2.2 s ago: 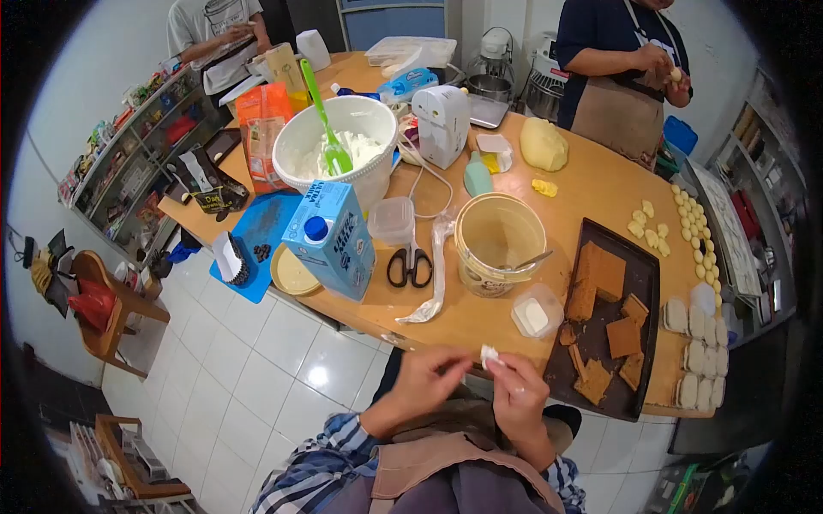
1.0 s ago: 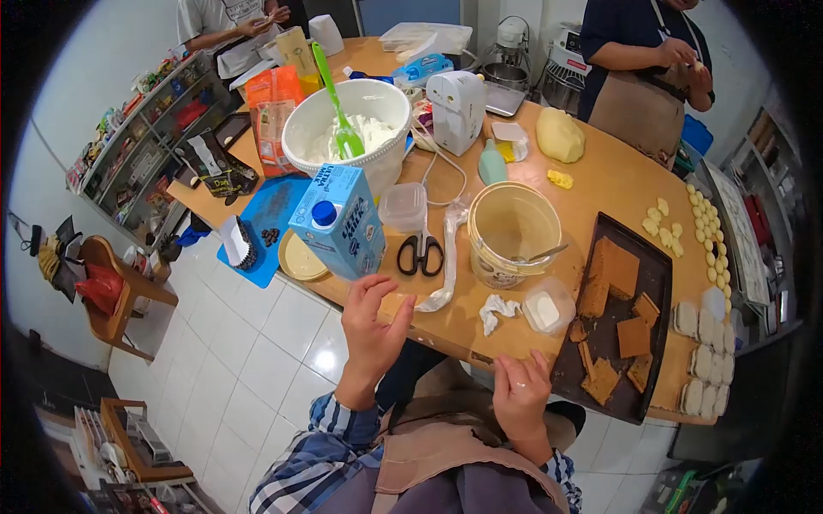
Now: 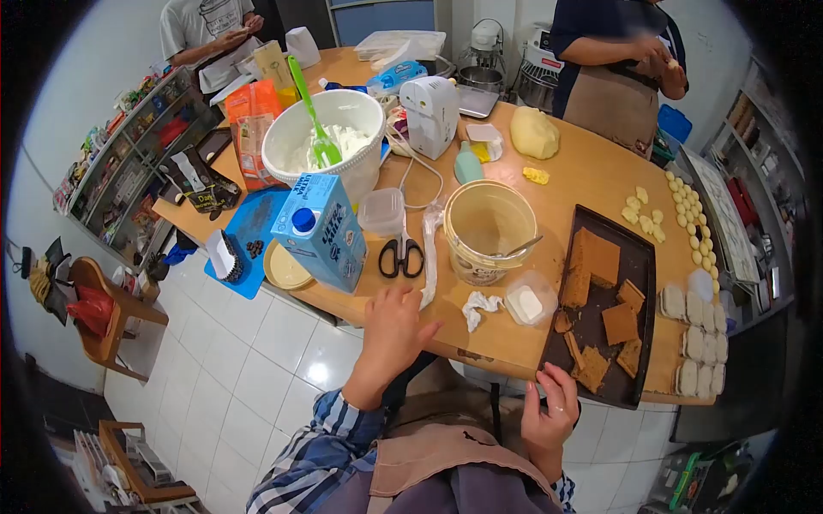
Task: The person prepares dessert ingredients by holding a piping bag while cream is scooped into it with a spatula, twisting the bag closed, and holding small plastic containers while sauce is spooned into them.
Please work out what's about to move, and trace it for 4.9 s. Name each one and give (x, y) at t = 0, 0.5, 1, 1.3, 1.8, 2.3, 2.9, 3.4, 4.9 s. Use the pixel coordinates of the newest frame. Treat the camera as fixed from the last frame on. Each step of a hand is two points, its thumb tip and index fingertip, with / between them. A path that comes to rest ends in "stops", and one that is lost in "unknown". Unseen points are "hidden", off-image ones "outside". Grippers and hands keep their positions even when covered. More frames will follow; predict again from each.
cream-colored sauce tub: (489, 231) (489, 231) (489, 231) (489, 231) (489, 234) (511, 224) (524, 219) stops
small clear plastic container: (382, 213) (382, 213) (382, 213) (382, 213) (382, 213) (382, 213) (373, 212) (386, 217) (448, 352)
left hand: (434, 324)/(421, 295) (442, 318)/(429, 291) (430, 318)/(418, 292) (430, 313)/(414, 286) (459, 224)/(455, 228) (488, 214)/(478, 226) (389, 359)/(384, 366) (371, 335)/(382, 333) (449, 371)/(448, 321)
right hand: (533, 387)/(540, 376) (530, 390)/(540, 379) (529, 389)/(539, 379) (538, 384)/(546, 374) (562, 274)/(570, 255) (558, 228)/(574, 210) (383, 238)/(382, 187) (390, 247)/(397, 178) (449, 389)/(485, 321)

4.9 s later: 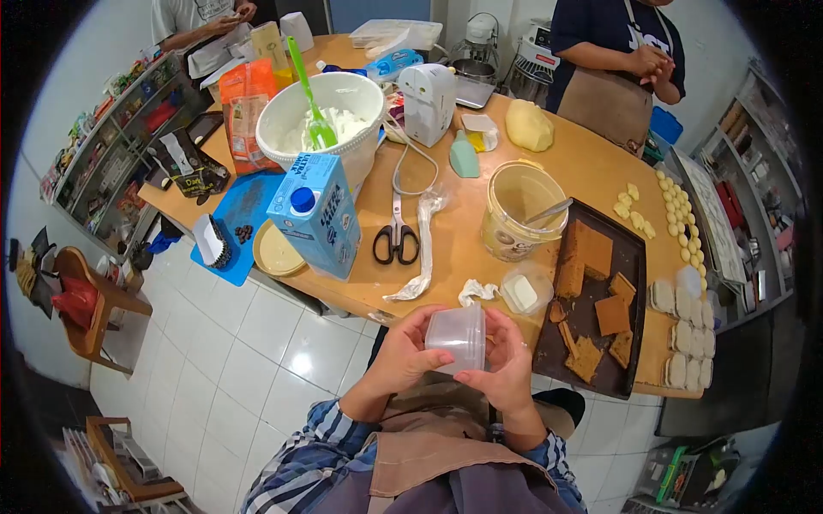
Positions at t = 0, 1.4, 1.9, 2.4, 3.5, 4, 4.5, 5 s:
small clear plastic container: (450, 339) (443, 345) (427, 353) (424, 351) (335, 323) (338, 329) (405, 336) (432, 343)
small clear plastic container: (475, 338) (472, 345) (455, 354) (452, 354) (434, 206) (377, 193) stops
left hand: (452, 358)/(448, 308) (440, 367)/(439, 314) (435, 389)/(440, 321) (439, 387)/(438, 316) (349, 340)/(327, 285) (345, 348)/(326, 290) (386, 347)/(394, 294) (416, 347)/(424, 305)
right hand: (452, 377)/(486, 308) (455, 382)/(476, 310) (443, 394)/(460, 317) (442, 392)/(458, 319) (427, 227)/(443, 184) (377, 217)/(390, 180) (434, 366)/(455, 299) (479, 355)/(501, 309)

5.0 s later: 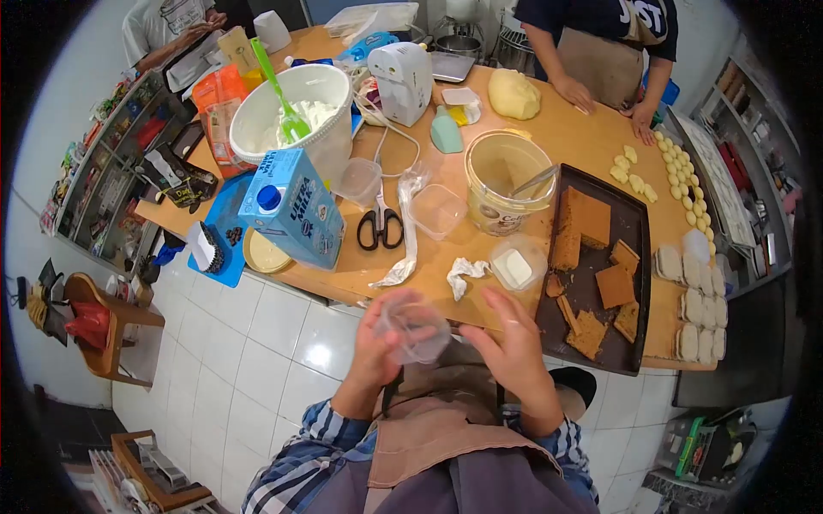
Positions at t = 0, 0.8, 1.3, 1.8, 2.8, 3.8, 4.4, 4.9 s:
crumpled white tissue: (465, 272) (527, 321) (523, 335) (496, 350) (522, 352) (371, 268) (357, 292) (403, 308)
small clear plastic container: (414, 329) (454, 291) (462, 278) stops
left hand: (393, 335)/(405, 290) (464, 303)/(442, 258) (483, 349)/(474, 310) (493, 359)/(499, 340) (508, 364)/(528, 353) (366, 273)/(369, 267) (359, 302)/(359, 294) (402, 318)/(403, 309)
right hand: (466, 339)/(486, 289) (529, 330)/(529, 317) (524, 351)/(536, 327) (505, 373)/(511, 339) (516, 366)/(518, 323) (503, 376)/(516, 341) (505, 381)/(517, 347) (489, 381)/(502, 347)

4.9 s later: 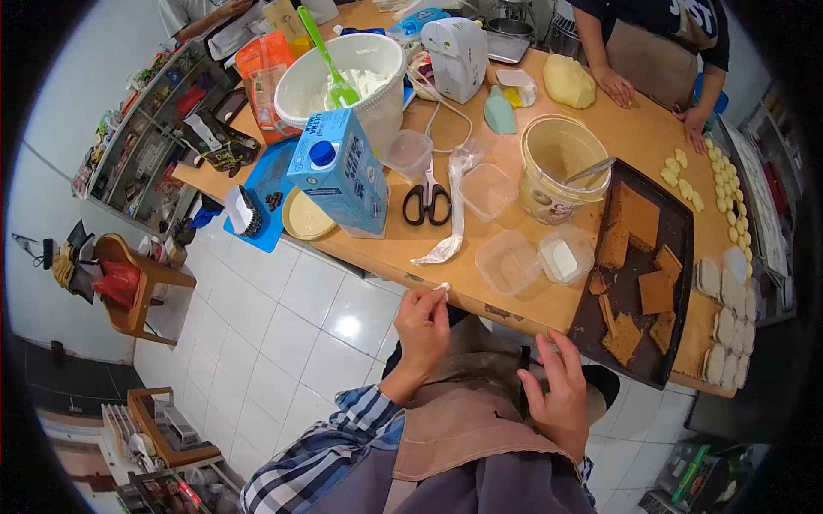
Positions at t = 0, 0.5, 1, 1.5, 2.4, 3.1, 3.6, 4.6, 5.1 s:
crumpled white tissue: (444, 288) (370, 269) (404, 242) (395, 253) stops
clear plastic piping bag: (457, 212) (457, 212) (457, 212) (456, 209) (372, 313) (359, 318) (362, 318) (351, 305) (363, 307)
left hand: (442, 298)/(444, 289) (360, 273)/(360, 260) (402, 252)/(403, 236) (463, 248)/(450, 235) (370, 358)/(349, 328) (337, 332)/(333, 331) (321, 341)/(320, 341) (344, 333)/(348, 333) (343, 340)/(347, 338)
right hand: (523, 374)/(541, 340) (537, 375)/(554, 342) (535, 379)/(555, 345) (540, 385)/(560, 352) (372, 307)/(365, 306) (362, 313)/(347, 321) (390, 290)/(376, 299) (374, 307)/(358, 291) (367, 341)/(361, 332)

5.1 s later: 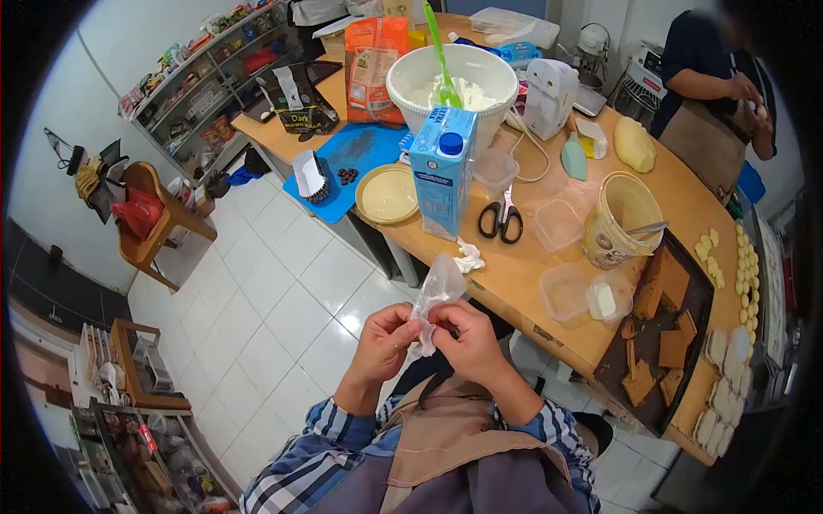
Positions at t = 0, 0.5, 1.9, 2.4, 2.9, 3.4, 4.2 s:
clear plastic piping bag: (436, 298) (439, 294) (425, 310) (430, 299) (445, 306) (425, 314) (420, 294)
left hand: (414, 325)/(418, 324) (386, 308)/(401, 298) (363, 286)/(383, 280) (383, 290)/(403, 287) (410, 317)/(423, 287) (454, 338)/(451, 300) (441, 306)/(436, 278)
right hand: (434, 332)/(430, 322) (488, 297)/(479, 287) (481, 321)/(486, 309) (476, 311)/(458, 292) (499, 290)/(481, 274) (497, 302)/(467, 290) (479, 323)/(490, 292)

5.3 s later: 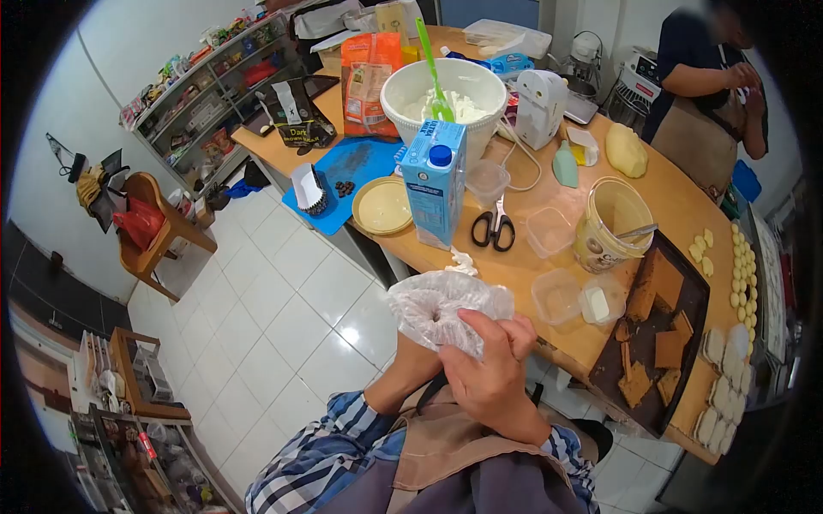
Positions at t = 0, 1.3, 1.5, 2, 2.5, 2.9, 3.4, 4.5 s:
clear plastic piping bag: (446, 310) (393, 324) (403, 334) (379, 310) (317, 253) (322, 220) (327, 182) (342, 125)
bright green spatula: (435, 80) (435, 80) (435, 80) (435, 80) (435, 80) (435, 80) (438, 80) (499, 53)
left hand: (471, 322)/(469, 301) (431, 342)/(420, 301) (439, 345)/(430, 315) (406, 311)/(394, 274) (336, 241)/(325, 219) (342, 210)/(332, 194) (347, 174)/(338, 160) (362, 118)/(365, 118)
right hand: (452, 359)/(448, 348) (436, 395)/(430, 392) (443, 397)/(437, 393) (417, 369)/(412, 360) (533, 93)/(544, 55) (489, 84)/(465, 66) (442, 68)/(441, 70) (520, 54)/(513, 54)

